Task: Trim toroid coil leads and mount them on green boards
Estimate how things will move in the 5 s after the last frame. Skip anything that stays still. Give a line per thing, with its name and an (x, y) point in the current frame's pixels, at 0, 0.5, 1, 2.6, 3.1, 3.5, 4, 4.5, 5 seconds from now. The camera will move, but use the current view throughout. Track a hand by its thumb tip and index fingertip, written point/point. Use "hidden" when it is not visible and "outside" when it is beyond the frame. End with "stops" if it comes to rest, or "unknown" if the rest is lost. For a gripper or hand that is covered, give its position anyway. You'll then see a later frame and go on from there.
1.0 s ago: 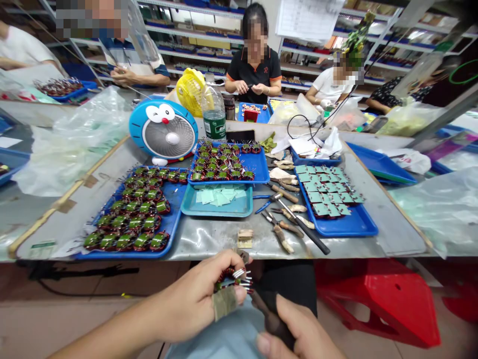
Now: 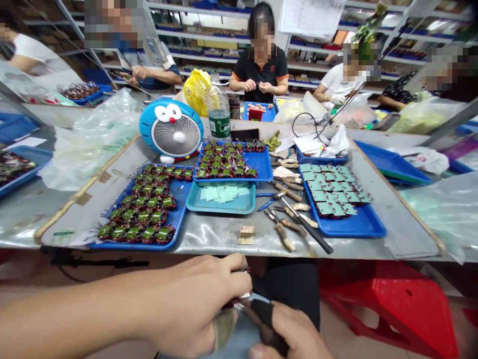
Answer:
copper-wound green toroid coil: (235, 301) (233, 278) (226, 282) (228, 284) (223, 282) (216, 270) (224, 277) (230, 277) (233, 278)
dark-handled lead tool: (264, 329) (265, 308) (247, 312) (254, 312) (248, 315) (260, 305) (261, 301) (260, 303) (261, 308)
left hand: (232, 318)/(249, 315) (237, 296)/(253, 279) (239, 299)/(242, 280) (224, 312)/(238, 292) (236, 319)/(235, 288) (229, 298)/(229, 268) (235, 311)/(240, 282) (238, 298)/(245, 283) (249, 338)/(252, 283)
right hand: (251, 358)/(241, 327) (251, 332)/(250, 322) (232, 341)/(226, 323) (247, 345)/(259, 328) (243, 345)/(250, 329) (247, 331)/(252, 319) (244, 330)/(245, 313) (246, 322)/(251, 313) unknown

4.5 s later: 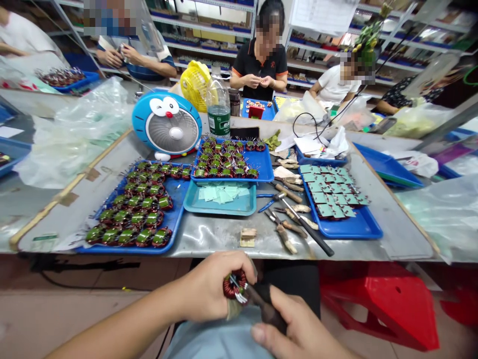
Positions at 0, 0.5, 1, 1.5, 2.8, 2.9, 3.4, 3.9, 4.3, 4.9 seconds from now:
copper-wound green toroid coil: (235, 285) (240, 287) (242, 289) (234, 276) (239, 284) (238, 284) (238, 296) (242, 303) (246, 297) (240, 293)
dark-handled lead tool: (267, 312) (269, 318) (270, 323) (282, 294) (284, 303) (285, 303) (287, 317) (289, 324) (287, 317) (274, 318)
left hand: (244, 308)/(252, 292) (261, 355)/(259, 292) (270, 348)/(257, 292) (256, 328)/(251, 280) (254, 317)/(255, 283) (250, 312)/(258, 283) (258, 313)/(266, 303) (263, 319)/(265, 312) (262, 304)/(258, 302) (240, 308)/(267, 286)

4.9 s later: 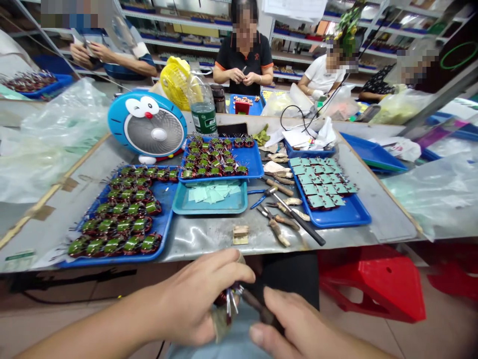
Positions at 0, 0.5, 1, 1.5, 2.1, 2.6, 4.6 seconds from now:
copper-wound green toroid coil: (227, 295) (219, 287) (221, 290) (225, 297) (225, 292) (225, 286) (240, 272)
dark-handled lead tool: (264, 315) (256, 308) (256, 314) (261, 318) (260, 314) (258, 310) (275, 315)
left hand: (228, 311)/(253, 286) (225, 322)/(246, 278) (228, 314)/(235, 293) (242, 322)/(240, 298) (242, 321)/(239, 294) (238, 311)/(238, 288) (257, 296)/(260, 275)
right hand: (250, 338)/(257, 328) (246, 328)/(258, 323) (239, 346)/(248, 332) (246, 350)/(258, 338) (243, 335)/(245, 330) (241, 319)/(247, 325) (273, 340)/(255, 326)

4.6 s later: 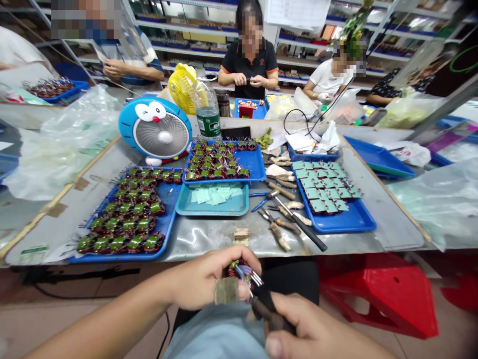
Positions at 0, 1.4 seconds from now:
copper-wound green toroid coil: (238, 273) (243, 285)
left hand: (253, 298)/(258, 277) (252, 302)/(257, 301)

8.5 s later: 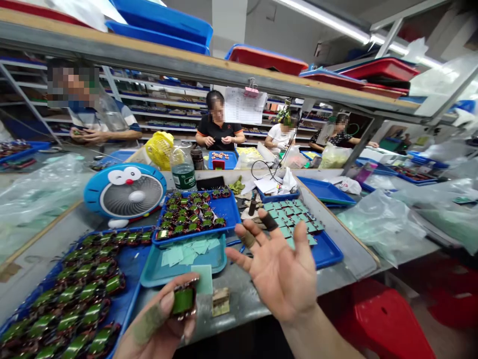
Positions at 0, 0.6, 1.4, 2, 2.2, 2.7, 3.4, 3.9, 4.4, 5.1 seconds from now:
copper-wound green toroid coil: (183, 300) (197, 304) (199, 303) (215, 315) (215, 318) (210, 321) (211, 331) (216, 334) (214, 336) (217, 348)
small pale green board: (202, 279) (217, 289) (236, 293) (244, 308) (244, 310) (238, 312) (241, 317) (245, 320) (243, 321) (248, 326)
left hand: (173, 293)/(191, 279) (189, 287)/(210, 286) (206, 305)/(216, 282) (230, 328)/(245, 307) (232, 328)/(245, 303) (227, 326)/(231, 310) (228, 323)/(231, 327) (229, 325)/(234, 336) (228, 327)/(233, 336) (230, 357)/(241, 356)
right hand: (306, 221)/(273, 214) (215, 315)/(215, 268) (238, 311)/(234, 270) (253, 332)/(238, 281) (252, 336)/(235, 283) (243, 339)/(228, 288) (245, 344)/(232, 301) (245, 353)/(236, 300) (239, 352)/(232, 305) outside/(242, 299)

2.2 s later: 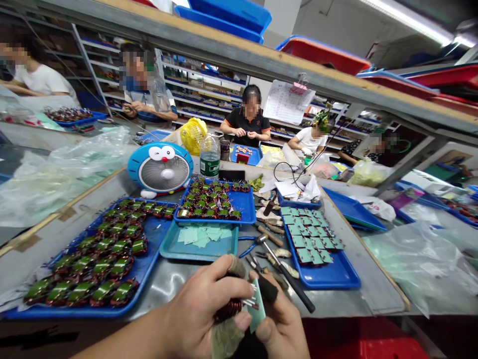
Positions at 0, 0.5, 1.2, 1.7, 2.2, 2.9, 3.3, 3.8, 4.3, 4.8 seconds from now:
copper-wound green toroid coil: (230, 304) (226, 305) (227, 315) (231, 320) (228, 321) (231, 333) (235, 333) (230, 321) (235, 324) (233, 320)
small pale green board: (256, 305) (251, 305) (252, 311) (257, 315) (254, 315) (257, 322) (260, 322) (251, 326) (255, 335) (249, 325)
left hand: (244, 319)/(262, 300) (240, 315)/(248, 301) (244, 313)/(245, 318) (246, 315)/(248, 327) (244, 318)/(246, 327) (244, 347)/(253, 349) (251, 338)/(255, 339) (250, 309)/(246, 329) (251, 312)/(243, 331) (245, 308)/(242, 325)
right hand: (262, 334)/(249, 276) (254, 333)/(242, 279) (254, 338)/(245, 292) (254, 347)/(250, 293) (247, 344)/(245, 297) (255, 354)/(255, 294) (257, 348)/(257, 299) (251, 352)/(253, 301) outside/(254, 309) (250, 351)/(244, 301)

